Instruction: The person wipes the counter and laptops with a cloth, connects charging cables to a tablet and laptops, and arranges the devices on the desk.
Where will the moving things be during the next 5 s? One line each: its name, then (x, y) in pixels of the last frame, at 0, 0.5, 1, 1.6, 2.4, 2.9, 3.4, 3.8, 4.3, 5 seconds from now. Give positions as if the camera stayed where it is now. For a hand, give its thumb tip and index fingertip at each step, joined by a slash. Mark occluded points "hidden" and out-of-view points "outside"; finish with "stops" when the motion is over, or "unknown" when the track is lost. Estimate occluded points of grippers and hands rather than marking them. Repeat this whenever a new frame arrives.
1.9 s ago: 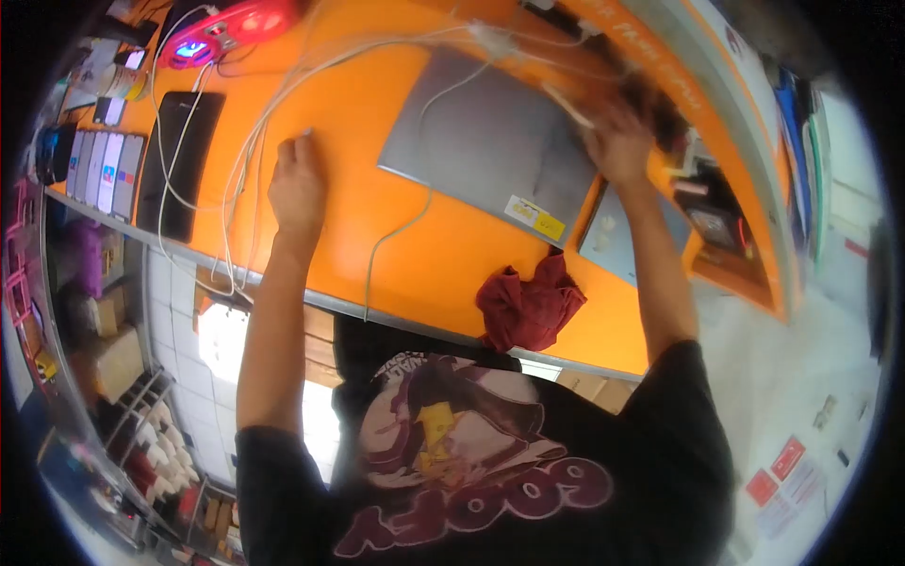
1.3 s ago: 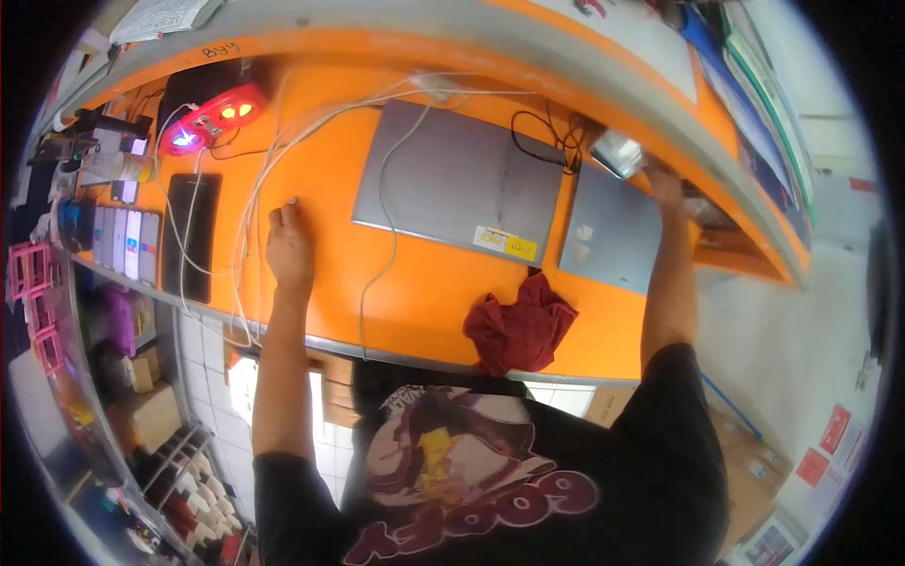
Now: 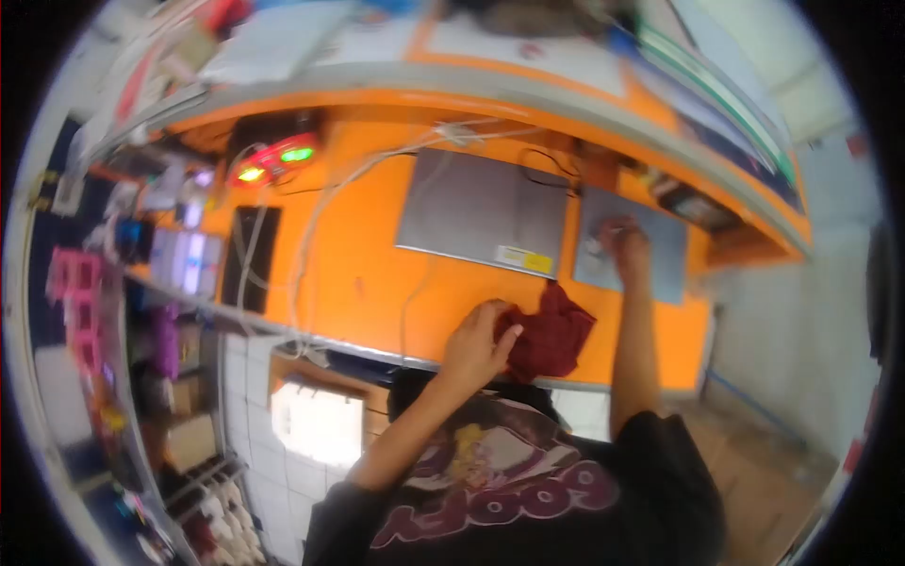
red and black speaker with lights: (274, 154) (274, 154) (274, 154) (287, 154) (561, 342) (609, 435) (607, 442) (619, 437) (611, 409) (273, 169)
thin black power cable: (304, 191) (304, 191) (304, 191) (309, 172) (316, 147) (373, 137) (328, 149) (374, 115) (357, 108) hidden
left hand: (516, 329)/(501, 307) (339, 360)/(337, 358) (214, 253)/(218, 250) (243, 172)/(249, 169) (326, 167)/(322, 167) (375, 107)/(377, 112) (320, 122)/(312, 133) (374, 119)/(374, 118) (370, 105)/(375, 104) (215, 188)/(242, 190)
right hand: (619, 225)/(611, 227) (477, 312)/(473, 302) (291, 164)/(292, 152) (300, 134)/(311, 137) (539, 371)/(533, 339) (538, 347)/(529, 323) (563, 415)/(556, 392) (560, 398)/(555, 382) (552, 377)/(550, 364) (301, 156)/(312, 160)

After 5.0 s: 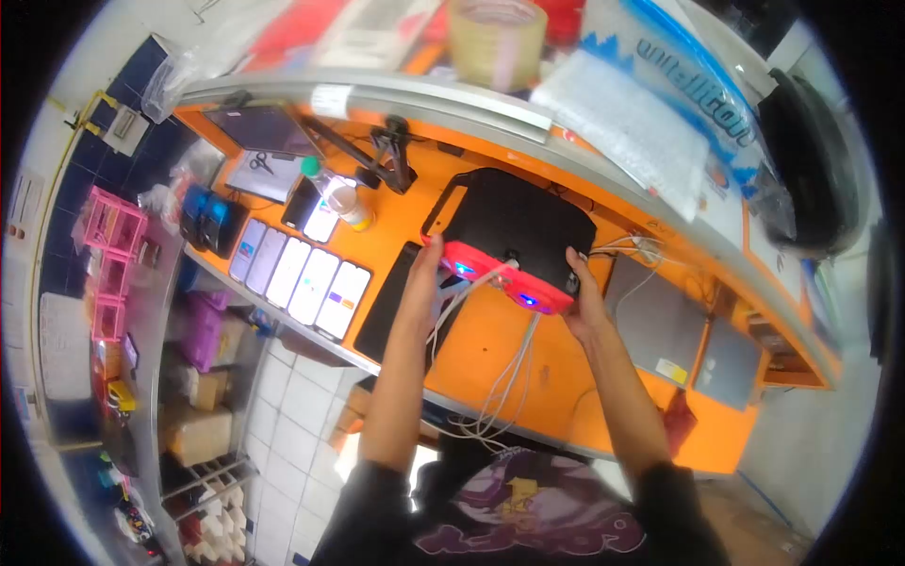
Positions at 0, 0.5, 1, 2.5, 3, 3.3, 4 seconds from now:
red and black speaker with lights: (515, 241) (507, 203) (515, 198) stops
bunch of white charging cables: (512, 375) (512, 375) (512, 375) (508, 411) (490, 394) (512, 365) (512, 365)
left hand: (428, 234)/(448, 242) (457, 178)/(462, 187) (419, 225)/(423, 232) (470, 456)/(462, 453) (427, 480)/(422, 475) (450, 456)/(444, 453) (459, 461)/(456, 459)
right hand: (573, 251)/(560, 249) (560, 189)/(541, 193) (542, 264)/(542, 249) (521, 399)/(532, 393) (522, 402)/(522, 388) (581, 423)/(579, 414) (521, 408)/(526, 399)

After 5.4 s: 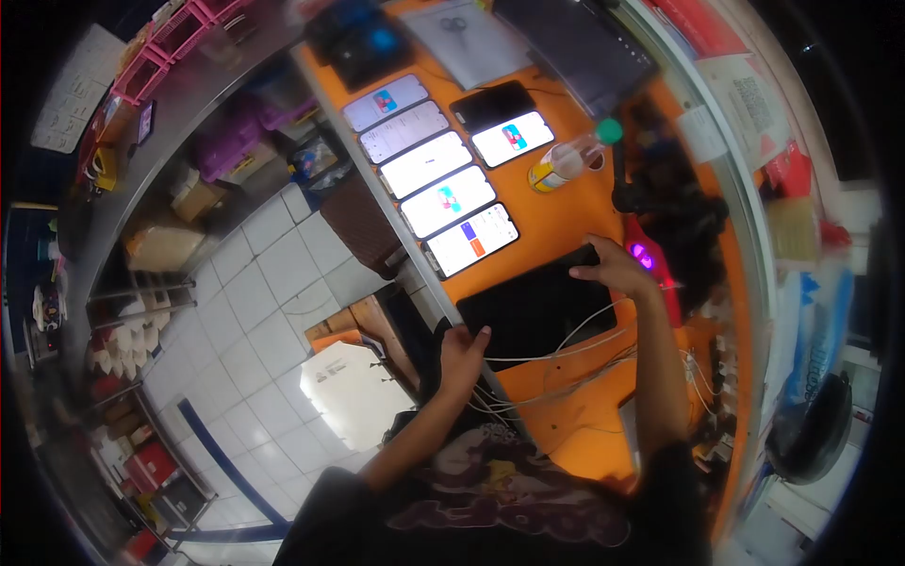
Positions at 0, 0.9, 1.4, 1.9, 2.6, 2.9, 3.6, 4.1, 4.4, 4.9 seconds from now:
black tablet: (537, 306) (521, 318) (530, 291) (520, 284) (528, 281) stops
white tablet charging cable: (544, 354) (544, 354) (454, 334) (456, 338) (427, 336) stops
thin gray cable: hidden (592, 427) (592, 427) (592, 427) (592, 427) (592, 427) (586, 392) hidden hidden hidden
left hand: (483, 331)/(471, 327) (581, 301)/(593, 294) (462, 325)/(457, 313) (455, 337)/(447, 334) (482, 420)/(485, 414) (564, 465)/(553, 460) (536, 410)/(528, 399) (561, 527)/(564, 515) (544, 525)/(544, 518) (535, 498)/(533, 491)
right hand: (572, 271)/(573, 241) (497, 368)/(497, 351) (520, 335)/(517, 321) (509, 338)/(516, 355) (603, 494)/(595, 497) (587, 492)/(581, 491) (564, 435)/(566, 429) (561, 509)/(557, 509) (554, 514)/(546, 511) (566, 477)/(566, 468)

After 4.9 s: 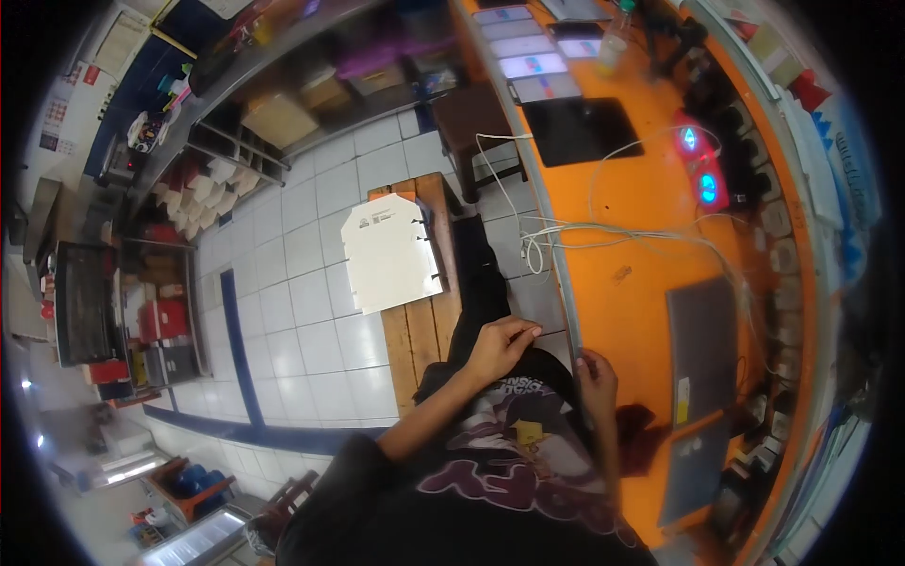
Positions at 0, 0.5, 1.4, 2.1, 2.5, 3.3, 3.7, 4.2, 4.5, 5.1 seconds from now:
left hand: (535, 332)/(535, 327) (499, 262)/(497, 265) (429, 343)/(429, 345) (414, 312)/(420, 317) (416, 308)/(421, 314) (422, 278)/(422, 285) (377, 137)/(379, 141) (384, 103)/(383, 98) (389, 87)/(381, 90) (347, 109)/(346, 124)
right hand: (581, 361)/(583, 352) (575, 327)/(580, 329) (429, 199)/(437, 210) (444, 162)/(444, 182) (460, 131)/(470, 145) (428, 161)/(431, 169) (386, 144)/(384, 154) (386, 101)/(383, 108) (416, 81)/(419, 83) (400, 105)/(402, 109)

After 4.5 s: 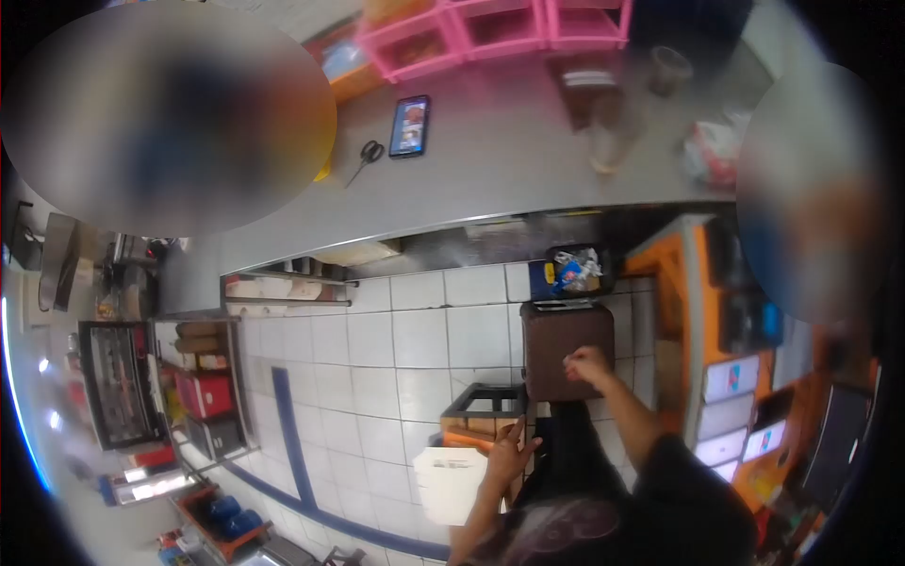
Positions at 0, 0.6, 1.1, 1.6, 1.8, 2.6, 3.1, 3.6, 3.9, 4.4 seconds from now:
dark red cloth: hidden hidden outside outside outside outside outside outside outside (644, 556)
left hand: (538, 441)/(521, 418) (472, 468)/(465, 462) outside outside outside outside outside outside outside outside
right hand: (566, 366)/(567, 363) (538, 419)/(538, 417) (491, 465)/(494, 458) (462, 542)/(465, 530) (456, 548)/(460, 536) outside outside outside outside outside

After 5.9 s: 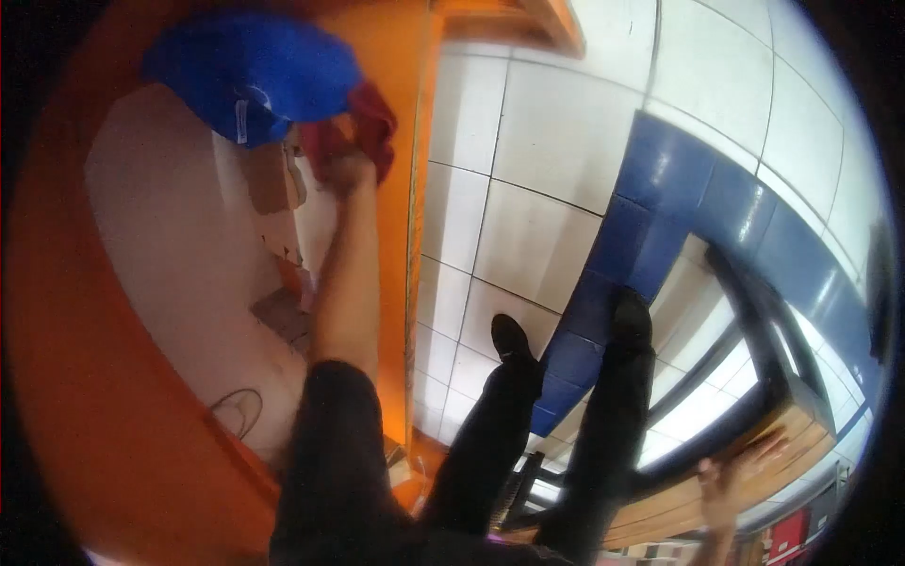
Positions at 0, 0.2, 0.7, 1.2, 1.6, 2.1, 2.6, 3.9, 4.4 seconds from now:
dark red cloth: (353, 130) (397, 246) (391, 286) (418, 428) (448, 341) (681, 536) outside outside outside
left hand: (353, 135)/(334, 135) (381, 249)/(364, 238) (404, 298)/(388, 286) (405, 407)/(419, 403) (432, 346)/(447, 338) (660, 535)/(641, 523) outside outside outside

